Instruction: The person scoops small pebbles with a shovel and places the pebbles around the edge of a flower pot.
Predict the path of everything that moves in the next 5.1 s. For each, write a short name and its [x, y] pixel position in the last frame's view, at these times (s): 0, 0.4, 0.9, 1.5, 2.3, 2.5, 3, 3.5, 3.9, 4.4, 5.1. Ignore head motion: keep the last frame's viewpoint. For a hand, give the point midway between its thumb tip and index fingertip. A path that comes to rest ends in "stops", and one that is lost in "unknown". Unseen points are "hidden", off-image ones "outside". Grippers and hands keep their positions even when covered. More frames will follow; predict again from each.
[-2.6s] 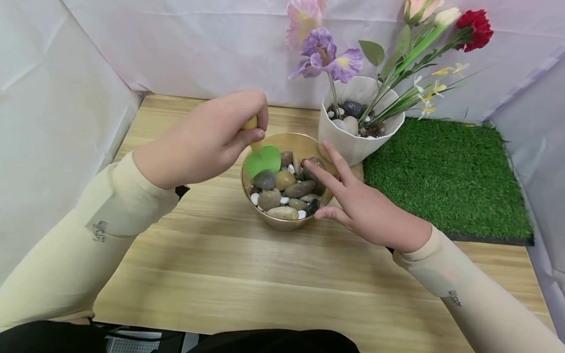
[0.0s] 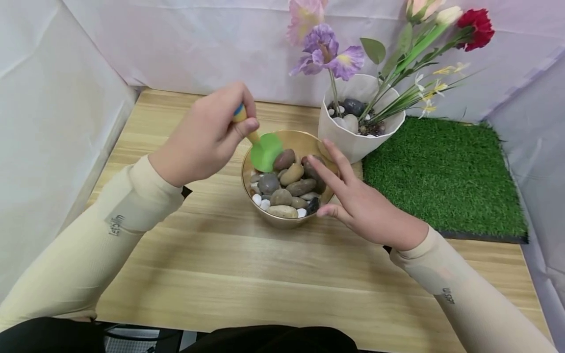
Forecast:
green toy shovel with yellow handle: [258, 143] [253, 146] [250, 147] [244, 141] [235, 137] [247, 145] [249, 149] [249, 155] [246, 142] [248, 108] [291, 83]
round gray pebble: [268, 183] [268, 183] [270, 191] [270, 189] [270, 189] [270, 189] [279, 186] [286, 184] [295, 170] [307, 124] [348, 86]
left hand: [254, 120] [241, 114] [231, 107] [206, 91] [216, 97] [244, 116] [244, 109] [227, 110] [210, 96] [201, 64] [251, 42]

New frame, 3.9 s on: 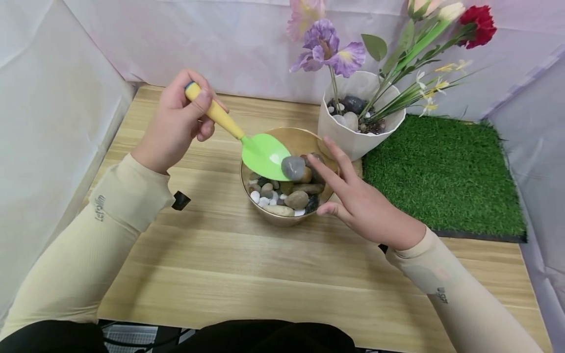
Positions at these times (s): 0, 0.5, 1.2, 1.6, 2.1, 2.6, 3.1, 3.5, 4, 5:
green toy shovel with yellow handle: [245, 139] [247, 105] [290, 80] [311, 83] [281, 87] [260, 133] [264, 143] [271, 156] [281, 165] [262, 151]
round gray pebble: [294, 168] [306, 122] [348, 82] [363, 98] hidden hidden hidden hidden hidden hidden
smooth tan pebble: [302, 174] [302, 174] [302, 174] [302, 174] [302, 174] [302, 174] [300, 173] [301, 173] [307, 174] [315, 149]
left hand: [209, 92] [199, 59] [250, 37] [288, 48] [252, 40] [257, 96] [255, 112] [252, 125] [269, 145] [221, 118]

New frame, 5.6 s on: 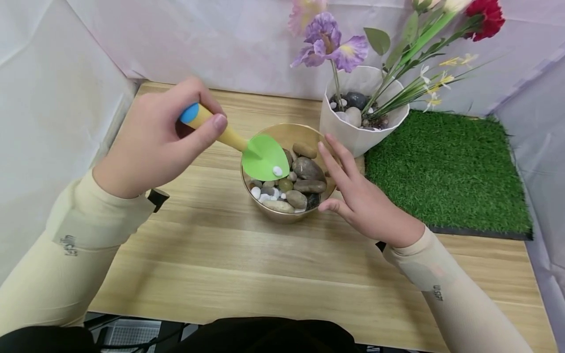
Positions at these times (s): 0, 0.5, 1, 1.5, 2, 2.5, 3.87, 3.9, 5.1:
green toy shovel with yellow handle: [247, 147] [257, 150] [282, 164] [275, 160] [263, 135] [269, 85] [273, 88] [269, 90] [260, 144]
oblong gray-brown pebble: [310, 185] [310, 185] [320, 178] [323, 174] [316, 139] [326, 77] [356, 123] stops
left hand: [218, 119] [232, 123] [257, 142] [243, 132] [221, 112] [222, 62] [228, 64] [224, 65] [251, 142]
right hand: [322, 174] [321, 174] [322, 175] [326, 171] [327, 171] [318, 179] [329, 163] stops

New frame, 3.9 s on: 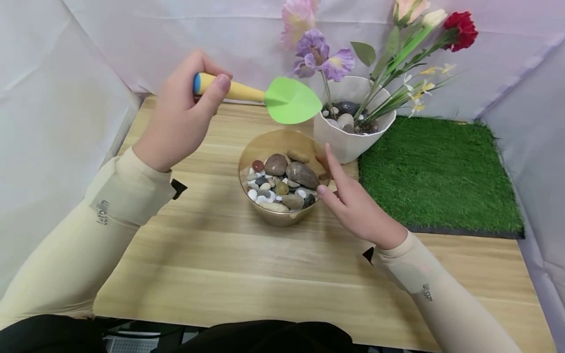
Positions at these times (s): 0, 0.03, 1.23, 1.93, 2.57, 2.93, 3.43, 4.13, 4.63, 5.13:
green toy shovel with yellow handle: [266, 97] [262, 99] [255, 146] [256, 144] [256, 150] [256, 152] [258, 150] [257, 143] [254, 126] [248, 118]
large reddish-brown pebble: [275, 165] [275, 165] [275, 165] [275, 163] [280, 175] [291, 176] [309, 171] [309, 165] [309, 144] [306, 138]
large mottled gray-brown stone: [302, 175] [302, 175] [302, 175] [302, 175] [304, 174] [314, 174] [312, 172] [307, 169] stops
left hand: [226, 77] [222, 78] [247, 145] [240, 134] [234, 124] [230, 123] [228, 121] [222, 114] [218, 95] [207, 83]

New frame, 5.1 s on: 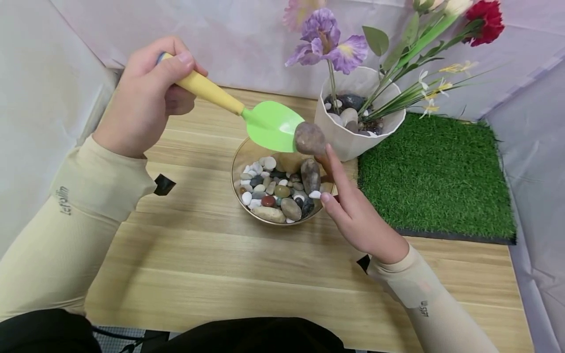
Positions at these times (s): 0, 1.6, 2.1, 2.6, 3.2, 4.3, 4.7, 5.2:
green toy shovel with yellow handle: [245, 113] [313, 78] [286, 109] [265, 133] [280, 159] [252, 144] [251, 146] [249, 149]
large reddish-brown pebble: [310, 138] [347, 121] stops
smooth tan pebble: [288, 163] [288, 163] [288, 163] [288, 163] hidden [296, 160] [296, 160] [304, 196]
left hand: [195, 67] [292, 37] unknown

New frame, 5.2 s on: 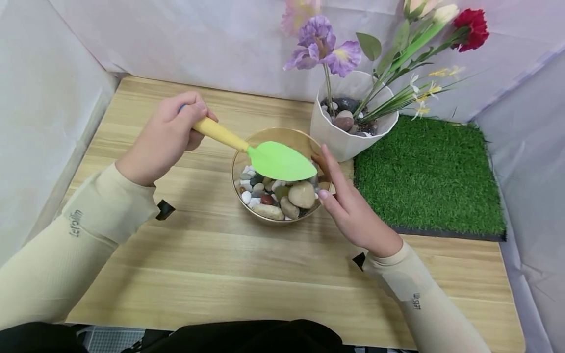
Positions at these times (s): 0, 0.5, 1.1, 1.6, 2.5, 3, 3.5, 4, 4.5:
green toy shovel with yellow handle: [249, 149] [235, 137] [249, 149] [247, 151] [257, 162] [242, 146] [270, 165] [267, 164] [258, 153]
smooth tan pebble: [302, 194] [286, 172] [286, 172] [288, 175] [317, 178] [306, 187] [304, 190] [296, 181] [288, 166]
large mottled gray-brown stone: [308, 174] [308, 174] [308, 174] [308, 174] [308, 174] [308, 174] [306, 171] [312, 173] [310, 161]
small white pebble: [311, 194] [311, 194] [311, 194] [311, 194] hidden hidden hidden [306, 188] [300, 174]
left hand: [208, 114] [195, 102] [220, 128] [221, 125] [215, 124] [211, 112] [241, 135] [232, 134] [220, 121]

